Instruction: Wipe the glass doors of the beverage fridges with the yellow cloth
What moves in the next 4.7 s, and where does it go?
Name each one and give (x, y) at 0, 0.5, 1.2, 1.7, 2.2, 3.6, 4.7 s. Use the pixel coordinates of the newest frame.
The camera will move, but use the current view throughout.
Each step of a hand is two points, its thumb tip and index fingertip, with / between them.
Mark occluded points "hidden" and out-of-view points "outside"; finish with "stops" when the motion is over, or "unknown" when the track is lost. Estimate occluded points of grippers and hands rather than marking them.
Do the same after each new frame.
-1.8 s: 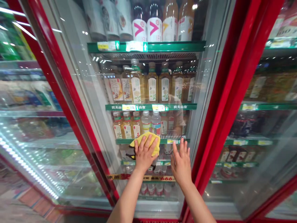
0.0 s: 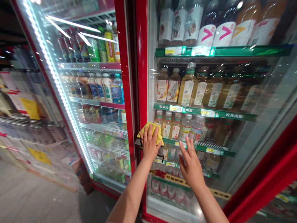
yellow and gray cleaning cloth: (150, 136) (147, 136) (144, 132) (144, 125) (146, 125) (175, 126) (187, 128)
left hand: (159, 142)/(158, 130) (153, 139)/(150, 128) (152, 137)/(149, 126) (154, 131)/(153, 119) (158, 130)/(157, 118) (188, 131)/(188, 118) (198, 132)/(196, 118)
right hand: (182, 156)/(180, 143) (177, 155)/(174, 141) (171, 155)/(168, 142) (174, 155)/(171, 142) (183, 155)/(180, 142) (222, 156)/(223, 142) (243, 160)/(246, 146)

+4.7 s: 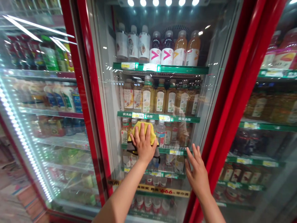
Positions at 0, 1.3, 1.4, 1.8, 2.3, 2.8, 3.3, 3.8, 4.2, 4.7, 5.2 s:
yellow and gray cleaning cloth: (143, 136) (166, 139) (173, 133) (179, 145) (186, 140) (195, 144) (202, 120) (196, 143) (186, 145) (187, 130) (186, 123)
left hand: (154, 139)/(150, 127) (179, 145)/(181, 132) (185, 139)/(186, 126) (189, 155)/(198, 143) (197, 146)/(207, 138) (205, 155)/(214, 147) (217, 128)/(224, 115) (207, 153)/(218, 144) (198, 153)/(204, 143) (198, 138)/(205, 124) (199, 130)/(203, 116)
right hand: (188, 161)/(187, 148) (207, 164)/(206, 149) (211, 164)/(209, 149) (214, 165)/(213, 150) (223, 165)/(223, 150) (228, 167)/(230, 152) (234, 164)/(235, 148) (231, 167)/(232, 151) (235, 169)/(237, 155) (231, 163)/(233, 149) (225, 149)/(225, 133)

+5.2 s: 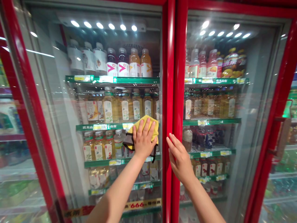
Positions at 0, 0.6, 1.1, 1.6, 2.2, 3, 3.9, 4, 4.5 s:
yellow and gray cleaning cloth: (143, 131) (144, 128) (145, 129) (138, 137) (133, 137) (126, 131) (108, 145) (110, 143) (94, 144)
left hand: (156, 136)/(156, 123) (149, 130)/(147, 114) (123, 137)/(126, 125) (99, 146)/(98, 134) (92, 136)/(86, 125) (92, 138)/(85, 127) (66, 138)/(55, 126) (64, 138)/(54, 126) (62, 139)/(50, 128)
right hand: (172, 150)/(167, 137) (157, 140)/(151, 128) (141, 134)/(140, 122) (128, 142)/(129, 135) (127, 141)/(122, 132) (122, 133)/(116, 121) (99, 148)/(92, 139) (101, 144)/(95, 135) (86, 148)/(77, 140)

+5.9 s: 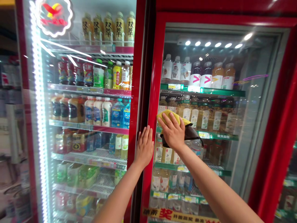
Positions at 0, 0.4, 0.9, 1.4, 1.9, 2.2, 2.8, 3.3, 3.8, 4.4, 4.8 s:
yellow and gray cleaning cloth: (175, 125) (166, 116) (165, 120) (165, 145) (166, 111) (165, 107) (173, 99) (182, 105) (196, 111) (207, 121) (214, 116)
left hand: (151, 142)/(152, 129) (150, 142)/(151, 129) (149, 148)/(147, 136) (146, 157)/(144, 143) (152, 136)/(150, 123) (154, 132)/(152, 120) (153, 119)/(151, 106) (161, 117)/(157, 103) (166, 119)/(165, 105) (168, 119)/(174, 107) (170, 120)/(178, 108)
right hand: (163, 129)/(157, 120) (156, 120)/(148, 113) (154, 126)/(146, 120) (153, 152)/(144, 147) (154, 118)/(148, 109) (154, 113)/(147, 105) (160, 103)/(154, 94) (170, 109)/(166, 99) (182, 114)/(180, 103) (193, 120)/(193, 107) (200, 118)/(199, 105)

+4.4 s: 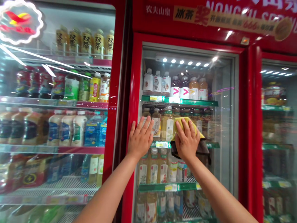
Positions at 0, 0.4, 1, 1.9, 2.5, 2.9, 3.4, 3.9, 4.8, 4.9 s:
yellow and gray cleaning cloth: (188, 133) (195, 128) (212, 131) (219, 126) (229, 129) (231, 126) (236, 132) (249, 132) (249, 113) (250, 120)
left hand: (151, 134)/(154, 121) (153, 134)/(158, 122) (173, 133)/(183, 120) (187, 133)/(200, 122) (199, 136)/(213, 125) (203, 137)/(215, 125) (213, 132)/(225, 119) (215, 129)/(226, 116) stops
right hand: (176, 133)/(174, 120) (182, 130)/(180, 118) (200, 131)/(198, 118) (209, 127)/(204, 117) (215, 131)/(218, 120) (222, 127)/(223, 115) (239, 136)/(232, 123) (236, 132)/(231, 123) (239, 112)/(232, 104) (239, 120)/(231, 111)

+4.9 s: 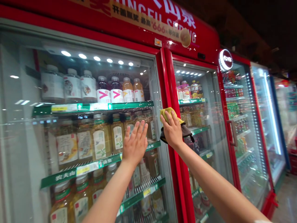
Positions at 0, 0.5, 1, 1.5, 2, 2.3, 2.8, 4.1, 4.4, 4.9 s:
yellow and gray cleaning cloth: (173, 123) (161, 115) (161, 123) (160, 128) (148, 132) (134, 123) (123, 126) (94, 153) (83, 135) (68, 138)
left hand: (145, 138)/(148, 124) (132, 144)/(132, 129) (127, 149)/(126, 134) (119, 148)/(118, 133) (101, 148)/(97, 132) (86, 147)/(77, 130) (86, 150)/(76, 133) (48, 168)/(23, 151) (22, 181)/outside (15, 185)/outside
right hand: (166, 123)/(160, 116) (155, 114)/(154, 103) (149, 123)/(151, 111) (147, 131)/(144, 120) (136, 138)/(130, 127) (118, 128)/(115, 115) (106, 131)/(101, 116) (77, 160)/(57, 154) (64, 139)/(48, 126) (50, 142)/(31, 125)

